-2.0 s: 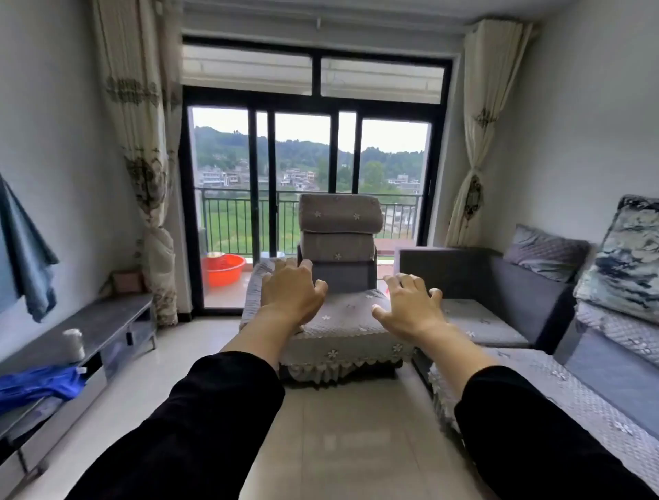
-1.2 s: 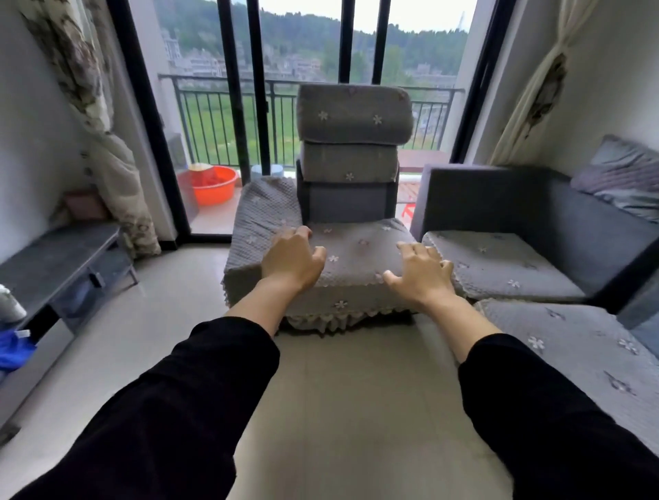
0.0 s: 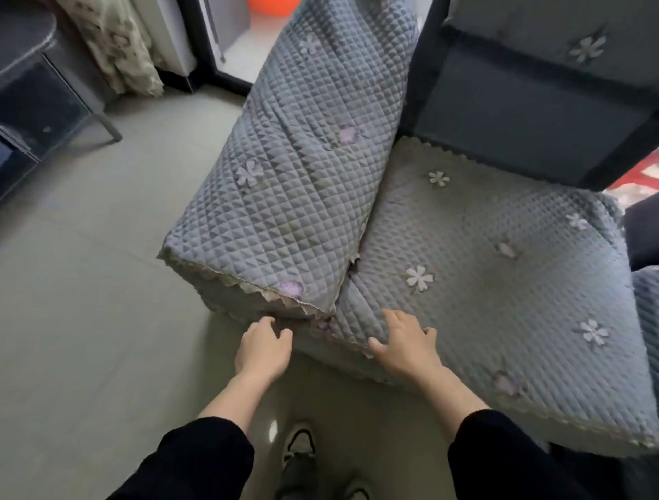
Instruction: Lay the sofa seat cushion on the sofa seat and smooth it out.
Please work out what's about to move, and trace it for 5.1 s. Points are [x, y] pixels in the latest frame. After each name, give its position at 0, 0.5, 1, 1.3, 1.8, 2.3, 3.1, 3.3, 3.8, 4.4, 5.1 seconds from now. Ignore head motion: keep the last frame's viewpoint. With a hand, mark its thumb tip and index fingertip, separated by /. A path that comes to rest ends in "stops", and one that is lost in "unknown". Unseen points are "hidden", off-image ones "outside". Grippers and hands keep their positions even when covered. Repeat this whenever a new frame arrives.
gray quilted sofa seat cushion: [499, 283] [499, 283] [461, 272] [467, 280] [456, 305] [473, 300] [541, 260] [537, 239] [442, 237] [426, 236] [426, 236]
left hand: [283, 326]/[270, 315] [287, 308]/[268, 310] [275, 314]/[272, 308] [276, 337]/[278, 342] [266, 353]/[282, 360] [275, 360]/[294, 364] [331, 249]/[340, 257] [310, 211]/[312, 230] [107, 177]/[118, 190] [285, 67]/[273, 68] [446, 0]/outside
right hand: [370, 331]/[383, 304] [343, 290]/[346, 273] [338, 279]/[340, 280] [343, 293]/[341, 295] [335, 335]/[333, 321] [339, 321]/[348, 330] [446, 214]/[455, 224] [445, 169]/[455, 171] [255, 148]/[257, 145] [344, 140]/[351, 123] [511, 12]/[527, 4]

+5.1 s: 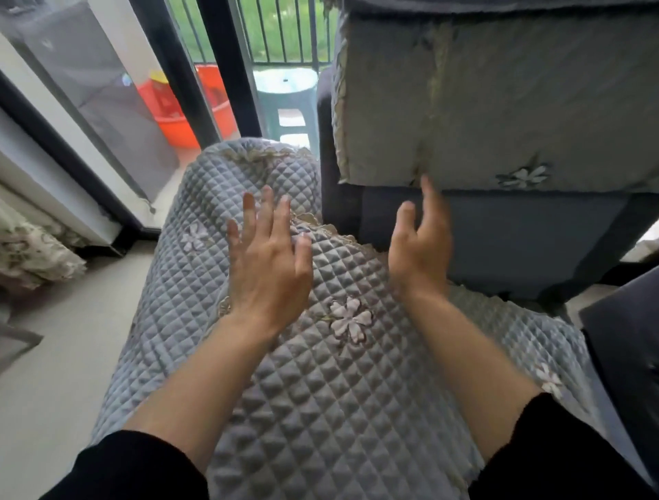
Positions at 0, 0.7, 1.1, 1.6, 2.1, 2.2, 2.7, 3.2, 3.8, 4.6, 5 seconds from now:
left hand: [303, 231]/[282, 186] [354, 226]/[336, 181] [391, 241]/[371, 196] [456, 262]/[448, 220] [510, 259]/[503, 217] [494, 298]/[485, 264] [523, 296]/[512, 260] [553, 308]/[539, 272] [533, 336]/[516, 303] [597, 360]/[570, 317] [558, 404]/[534, 365]
right hand: [411, 201]/[430, 176] [356, 285]/[362, 257] [401, 298]/[409, 271] [437, 319]/[436, 295] [466, 334]/[463, 308] [483, 319]/[473, 302] [509, 332]/[501, 313] [523, 344]/[518, 324] [565, 330]/[552, 327] [620, 396]/[642, 382] outside

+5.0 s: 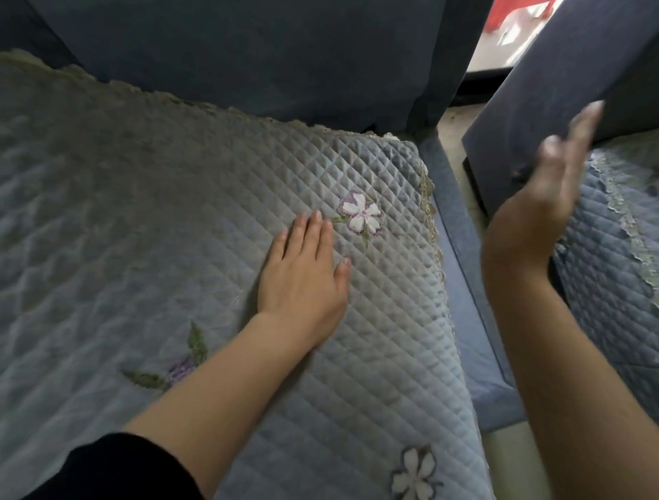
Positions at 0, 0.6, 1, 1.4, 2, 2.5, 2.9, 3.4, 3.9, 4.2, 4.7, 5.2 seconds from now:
left hand: [344, 243]/[321, 199] [250, 207]/[225, 131] [168, 301]/[155, 233] [25, 309]/[12, 230] outside outside outside outside outside unknown
right hand: [560, 143]/[598, 113] [396, 208]/[442, 162] [366, 156]/[399, 107] [202, 238]/[221, 197] outside outside outside outside outside/[140, 465] outside/[288, 442] [358, 467]/[382, 401] [410, 461]/[427, 400]

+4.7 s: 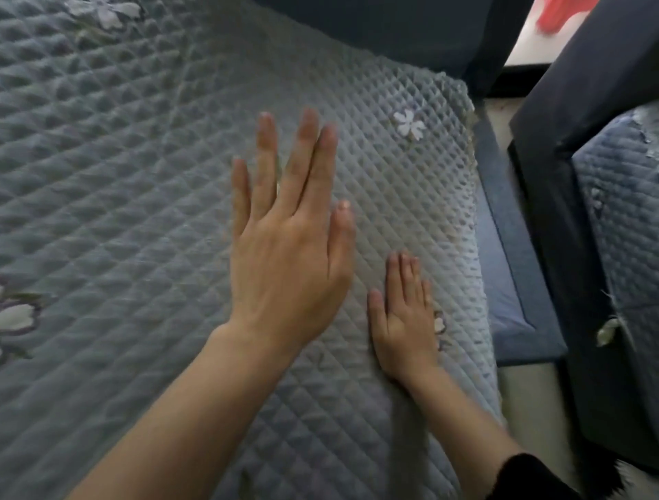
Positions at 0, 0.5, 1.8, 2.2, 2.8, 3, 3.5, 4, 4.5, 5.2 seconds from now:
left hand: [339, 196]/[316, 113] [447, 229]/[432, 155] [438, 407]/[432, 345] [402, 434]/[396, 367] [339, 441]/[327, 349] outside/[262, 404] outside/[109, 388] unknown
right hand: [389, 271]/[414, 234] [431, 301]/[451, 267] [657, 401]/outside [531, 418]/[542, 386] [592, 438]/[623, 378] [325, 462]/[352, 404] outside/[286, 410] [145, 469]/[176, 395] outside/[33, 405] outside

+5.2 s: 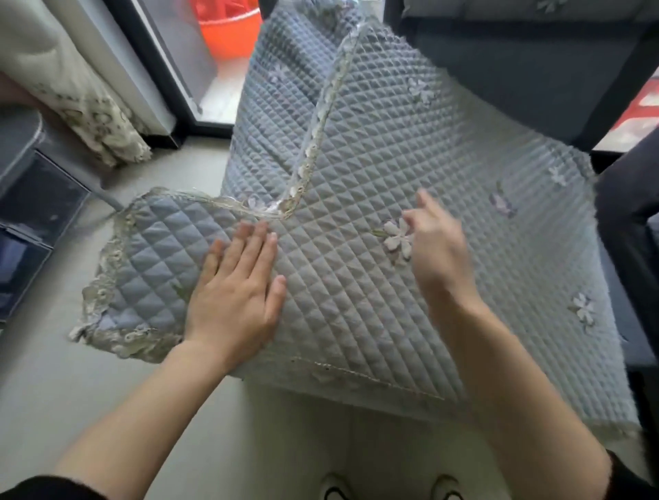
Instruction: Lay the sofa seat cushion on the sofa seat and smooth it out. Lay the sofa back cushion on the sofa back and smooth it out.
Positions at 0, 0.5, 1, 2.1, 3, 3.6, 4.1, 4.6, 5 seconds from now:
gray quilted sofa seat cushion: [412, 253] [412, 253] [412, 253] [471, 237] [646, 245] outside outside outside outside
left hand: [281, 273]/[268, 233] [207, 265]/[188, 229] [188, 261]/[185, 225] [98, 229]/[157, 250] unknown
right hand: [416, 205]/[428, 175] [315, 182]/[312, 160] [231, 297]/[248, 248] [235, 343]/[281, 216] unknown

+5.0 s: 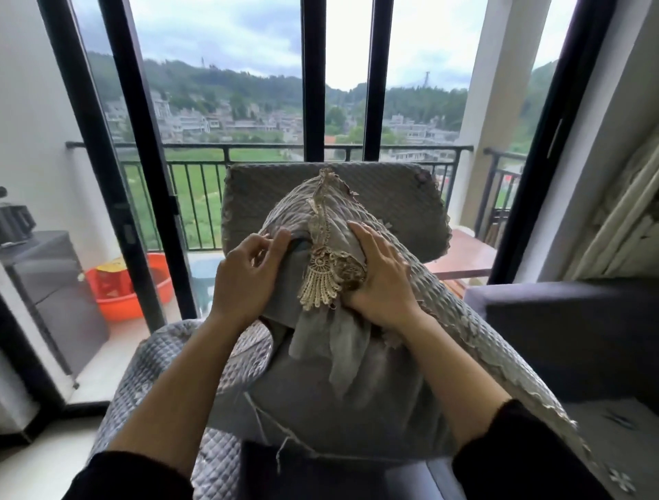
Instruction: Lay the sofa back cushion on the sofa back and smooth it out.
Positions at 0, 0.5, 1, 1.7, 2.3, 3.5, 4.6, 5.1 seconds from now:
gray quilted sofa seat cushion: [366, 376] [362, 328] [371, 326] [268, 375] [217, 389] [241, 451] [234, 491] outside
left hand: [289, 231]/[281, 255] [326, 300]/[315, 290] [316, 272]/[317, 286] [179, 321]/[181, 333] [132, 339]/[144, 349] [121, 469]/[90, 483] [286, 466]/[281, 456] [314, 469]/[309, 450]
right hand: [341, 292]/[351, 220] [363, 234]/[364, 185] [393, 213]/[388, 178] [233, 227]/[212, 204] [170, 263]/[176, 242] [168, 467]/[165, 436] [330, 463]/[342, 456] [374, 471]/[388, 477]

